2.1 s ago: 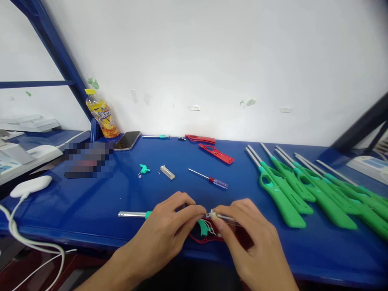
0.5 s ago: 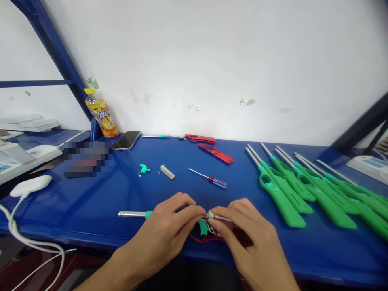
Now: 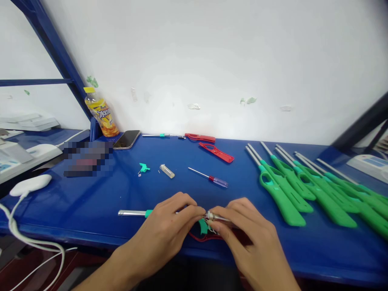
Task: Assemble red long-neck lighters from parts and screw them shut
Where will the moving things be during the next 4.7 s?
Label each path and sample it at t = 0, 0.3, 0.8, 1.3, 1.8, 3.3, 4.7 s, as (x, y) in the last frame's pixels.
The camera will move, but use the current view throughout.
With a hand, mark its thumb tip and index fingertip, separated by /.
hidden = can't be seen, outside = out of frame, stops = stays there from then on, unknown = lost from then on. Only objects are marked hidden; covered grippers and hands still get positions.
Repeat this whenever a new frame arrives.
clear fuel tank: (222, 218) (222, 219) (226, 215) (224, 218) (223, 218) (223, 219) (230, 217)
left hand: (197, 215)/(208, 216) (198, 215)/(208, 217) (197, 209)/(204, 209) (196, 212)/(205, 215) (197, 214)/(206, 218) (195, 210)/(203, 217) (178, 206)/(188, 201)
right hand: (213, 219)/(209, 218) (212, 220)/(207, 218) (219, 217)/(213, 214) (218, 217)/(210, 213) (218, 220)/(209, 214) (217, 220)/(210, 215) (221, 213)/(218, 221)

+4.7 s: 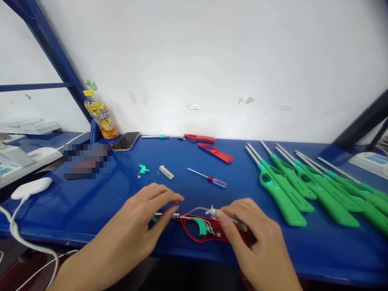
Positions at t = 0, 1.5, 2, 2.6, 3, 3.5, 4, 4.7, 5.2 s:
clear fuel tank: (229, 218) (223, 215) (222, 214) (227, 217) (226, 220) (235, 217) (239, 221) (238, 228) (237, 233)
left hand: (176, 208)/(186, 202) (168, 215)/(183, 225) (178, 223)/(190, 225) (190, 224)/(204, 223) (190, 222)/(201, 227) (190, 222)/(203, 223) (191, 222)/(203, 219) (193, 221)/(199, 232) (193, 221)/(203, 228)
right hand: (220, 215)/(217, 222) (213, 212)/(213, 214) (213, 211)/(211, 213) (218, 215)/(213, 217) (216, 218)/(211, 218) (224, 214)/(218, 206) (228, 215)/(227, 221) (227, 227)/(225, 225) (226, 231)/(221, 230)

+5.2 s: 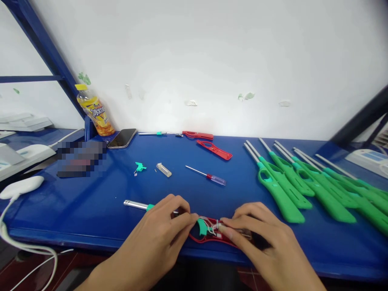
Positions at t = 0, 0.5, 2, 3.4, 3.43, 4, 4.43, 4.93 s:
left hand: (190, 219)/(200, 225) (187, 222)/(202, 225) (194, 253)/(217, 228) (194, 250)/(218, 227) (194, 250)/(218, 227) (193, 250)/(219, 224) (193, 248)/(217, 227) (185, 235)/(206, 219)
right hand: (224, 228)/(219, 228) (226, 228)/(219, 227) (225, 227)/(210, 219) (237, 211)/(228, 205) (238, 211)/(227, 206) (241, 216)/(220, 210) (251, 206)/(237, 203) (250, 202)/(240, 192)

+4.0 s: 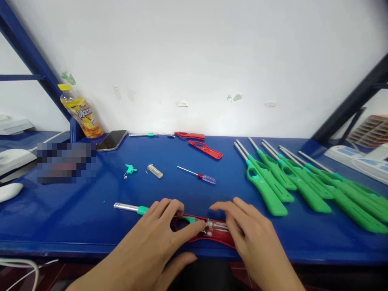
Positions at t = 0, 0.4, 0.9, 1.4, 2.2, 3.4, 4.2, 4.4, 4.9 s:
red long-neck lighter body: (189, 224) (190, 224) (190, 226) (185, 225) (176, 219) (181, 224) (186, 227) (185, 227) (183, 225)
red lighter cover shell: (206, 150) (206, 150) (206, 150) (203, 150) (213, 188) (216, 223) (207, 228) stops
left hand: (185, 250)/(209, 222) (184, 248)/(208, 226) (176, 236)/(197, 218) (156, 206)/(173, 206) (151, 200)/(170, 168) (166, 216)/(184, 207) (167, 220)/(182, 218) (167, 218)/(182, 216) (166, 218)/(184, 212)
right hand: (230, 213)/(211, 209) (239, 203)/(226, 201) (238, 200)/(229, 190) (214, 157)/(207, 152) (245, 201)/(234, 182) unknown

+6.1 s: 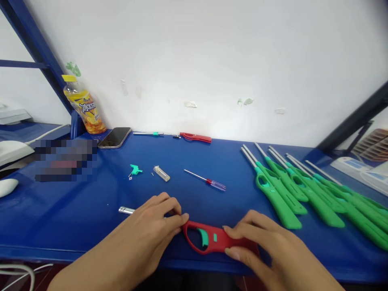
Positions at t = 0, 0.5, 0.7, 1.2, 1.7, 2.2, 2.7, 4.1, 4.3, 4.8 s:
red long-neck lighter body: (198, 237) (199, 233) (203, 234) (204, 220) (209, 225) (212, 230) (213, 227) (204, 209) (201, 214) (199, 226)
red lighter cover shell: (221, 240) (221, 237) (223, 239) (224, 225) (228, 229) (231, 232) (230, 230) (219, 211) (217, 215) (215, 225)
left hand: (168, 228)/(194, 226) (168, 217)/(189, 224) (176, 213)/(195, 218) (161, 198)/(172, 192) (182, 209)/(198, 204) (185, 213)/(200, 209) (180, 209)/(201, 206) (189, 213)/(201, 194) (193, 222)/(203, 195) (201, 228)/(203, 225)
right hand: (232, 243)/(221, 241) (230, 245)/(219, 234) (228, 238)/(224, 239) (230, 220)/(227, 231) (228, 220)/(225, 233) (225, 216)/(214, 233) (222, 211)/(229, 241) (239, 197)/(222, 200) (228, 205)/(216, 205) (213, 231)/(205, 217)

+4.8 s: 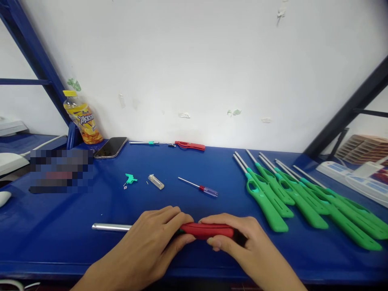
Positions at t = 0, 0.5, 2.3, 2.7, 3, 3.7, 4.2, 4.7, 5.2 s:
red long-neck lighter body: (188, 230) (185, 232) (165, 232) stops
purple-handled screwdriver: (200, 188) (200, 188) (214, 196) (216, 201) (208, 206) (209, 214) (209, 215) (211, 213) (215, 212)
small screw: (147, 183) (147, 183) hidden hidden hidden (171, 199) (174, 202) (177, 203) hidden
left hand: (192, 233)/(195, 231) (190, 236)/(186, 243) (137, 193)/(148, 192) (143, 190)/(142, 198) (146, 192)/(146, 198) (173, 192)/(173, 196) (175, 195)/(174, 200) (176, 198)/(178, 201) (178, 206)/(182, 208)
right hand: (204, 236)/(197, 223) (205, 240)/(199, 223) (224, 207)/(214, 199) (223, 210)/(214, 209) (218, 214)/(206, 213) (221, 216)/(207, 213) (222, 215)/(207, 210) (224, 214)/(209, 205) (228, 214)/(215, 207)

